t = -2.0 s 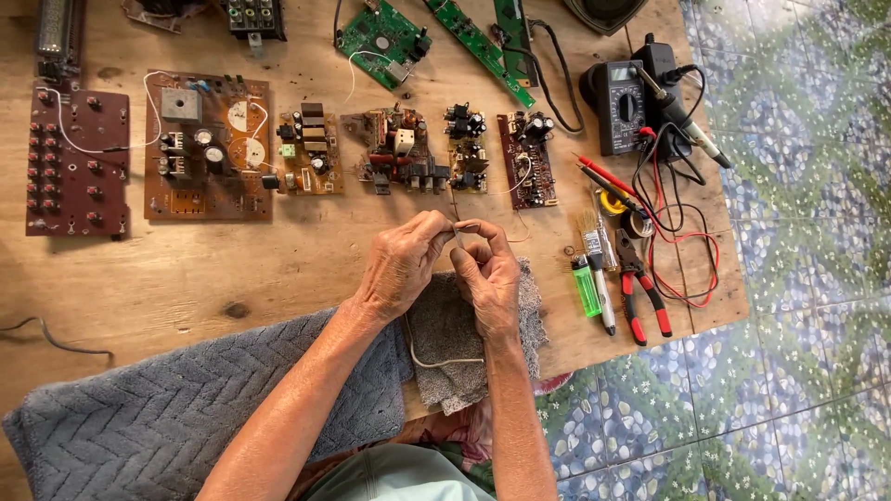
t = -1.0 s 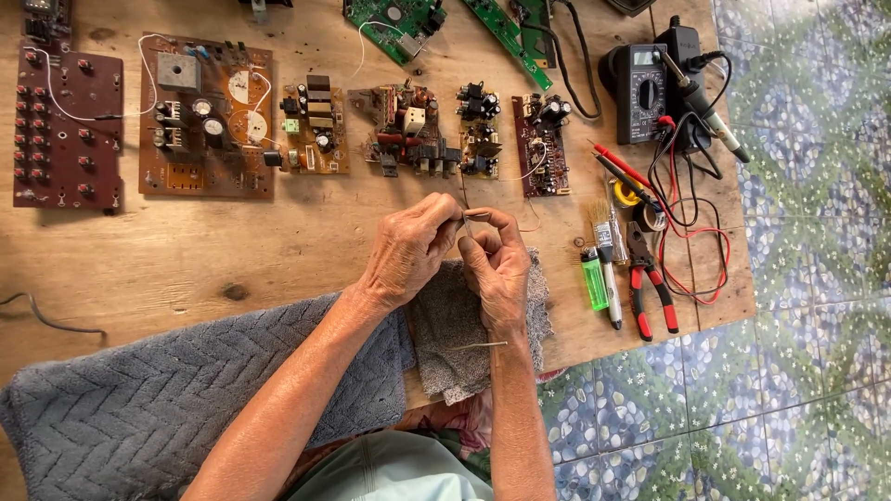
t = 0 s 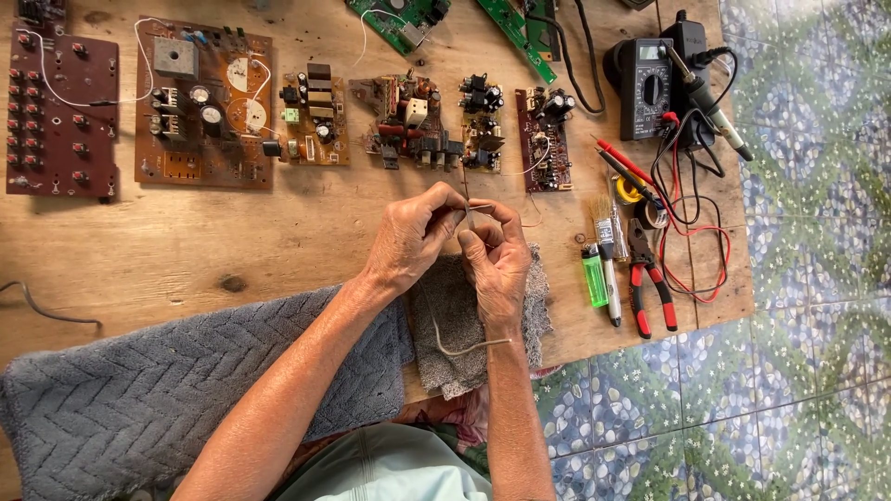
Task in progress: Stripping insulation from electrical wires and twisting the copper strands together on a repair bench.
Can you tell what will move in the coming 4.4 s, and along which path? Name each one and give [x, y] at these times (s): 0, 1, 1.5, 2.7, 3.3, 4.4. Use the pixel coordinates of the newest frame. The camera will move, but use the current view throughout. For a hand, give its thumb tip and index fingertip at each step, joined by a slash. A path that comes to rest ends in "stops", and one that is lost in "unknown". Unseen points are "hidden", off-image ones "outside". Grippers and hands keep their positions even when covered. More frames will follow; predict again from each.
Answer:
right hand: [462, 227]/[474, 204] [457, 228]/[490, 188] stops

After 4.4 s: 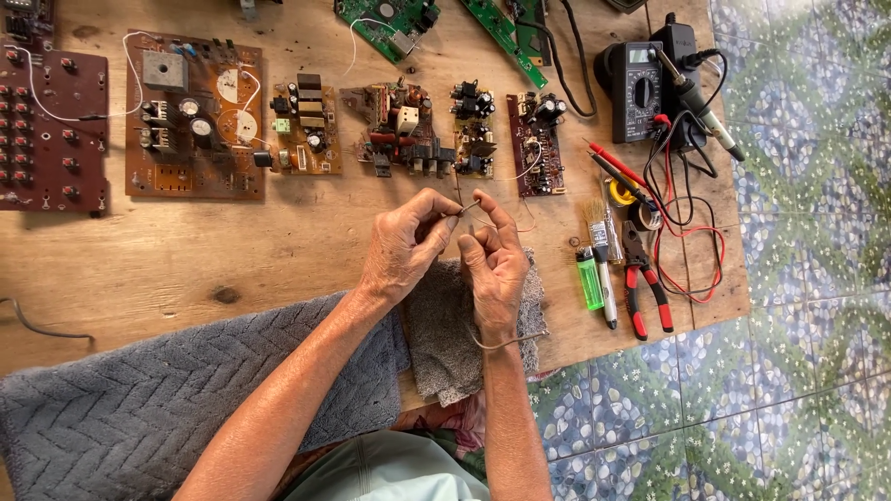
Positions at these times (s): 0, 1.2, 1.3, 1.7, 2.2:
thin grey electrical wire: [462, 210] [470, 237] [471, 237] [471, 242] [476, 245]
small knife blade: [471, 231] [514, 233] [516, 234] [522, 240] [528, 245]
left hand: [453, 218]/[458, 215] [469, 237]/[470, 240] [470, 236]/[470, 239] [470, 240]/[472, 245] [471, 244]/[474, 250]
right hand: [462, 232]/[481, 196] [488, 226]/[481, 230] [488, 228]/[480, 229] [493, 227]/[483, 233] [494, 235]/[492, 251]

